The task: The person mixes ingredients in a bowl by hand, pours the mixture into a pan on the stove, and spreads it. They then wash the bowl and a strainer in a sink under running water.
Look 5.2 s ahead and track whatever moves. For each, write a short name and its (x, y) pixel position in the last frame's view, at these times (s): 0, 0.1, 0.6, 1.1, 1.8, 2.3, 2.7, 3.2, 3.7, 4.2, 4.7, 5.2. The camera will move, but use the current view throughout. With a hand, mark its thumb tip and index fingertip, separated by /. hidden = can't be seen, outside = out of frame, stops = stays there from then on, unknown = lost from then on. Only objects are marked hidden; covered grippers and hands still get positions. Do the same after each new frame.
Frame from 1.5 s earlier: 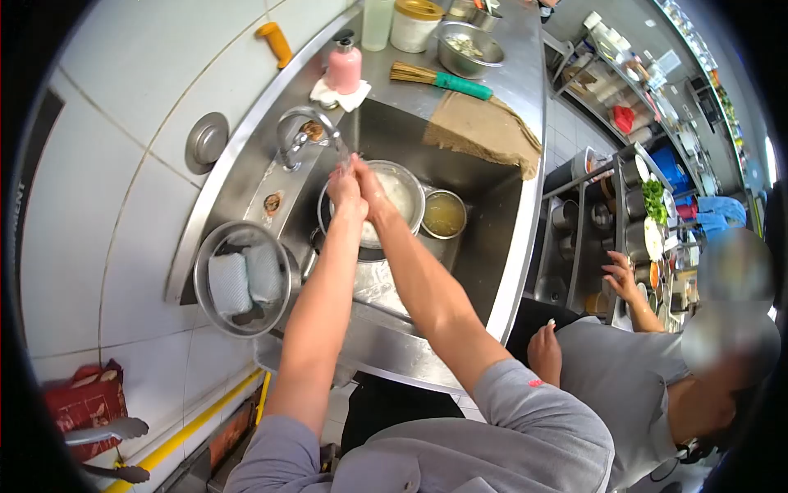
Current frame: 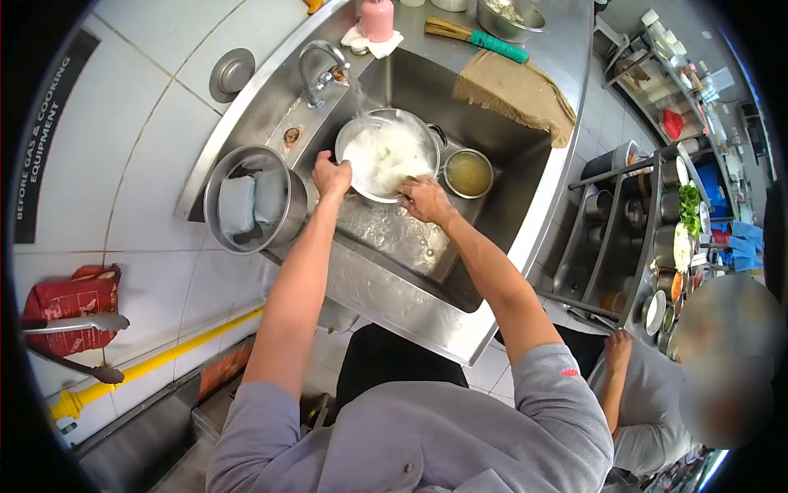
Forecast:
stainless steel mixing bowl: (387, 155) (388, 153) (390, 164) (373, 154) (348, 142) (372, 155) (401, 167) (452, 170) (446, 180) (557, 183) (561, 171) (580, 82)
left hand: (346, 161)/(334, 156) (361, 173)/(349, 176) (355, 135)/(352, 130) (348, 173)/(338, 175) (339, 195)/(327, 196) (355, 183)/(361, 177) (376, 171)/(392, 163) (390, 178)/(389, 176) (385, 183)/(384, 179) (347, 82)/(344, 94) (390, 207)/(385, 202) (473, 141)/(473, 137)
right hand: (396, 201)/(397, 196) (386, 203)/(389, 198) (410, 211)/(412, 206) (410, 153)/(421, 151) (376, 130)/(391, 127) (401, 168)/(408, 159) (418, 228)/(447, 196) (464, 230)/(502, 200) (473, 231)/(499, 189) (573, 231)/(600, 200) (579, 203)/(600, 167) (610, 108)/(617, 93)

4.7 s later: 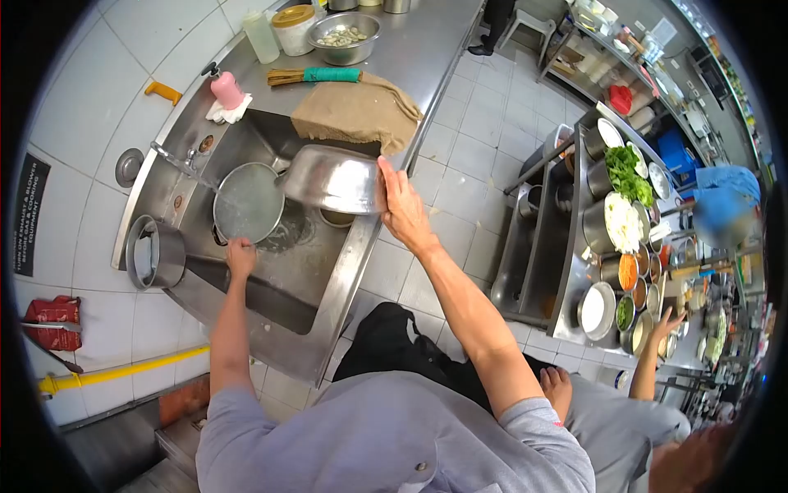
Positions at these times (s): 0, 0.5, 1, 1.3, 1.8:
stainless steel mixing bowl: (334, 180) (396, 73) (539, 41) (576, 55) (627, 109)
left hand: (250, 247)/(247, 243) (291, 175)/(291, 171) (428, 34)/(429, 34) (456, 17)/(456, 18) (540, 12)/(541, 12)
right hand: (386, 205)/(385, 158) (440, 87)/(446, 67) (560, 51)/(562, 50) (583, 56)/(586, 53) (620, 105)/(621, 106)

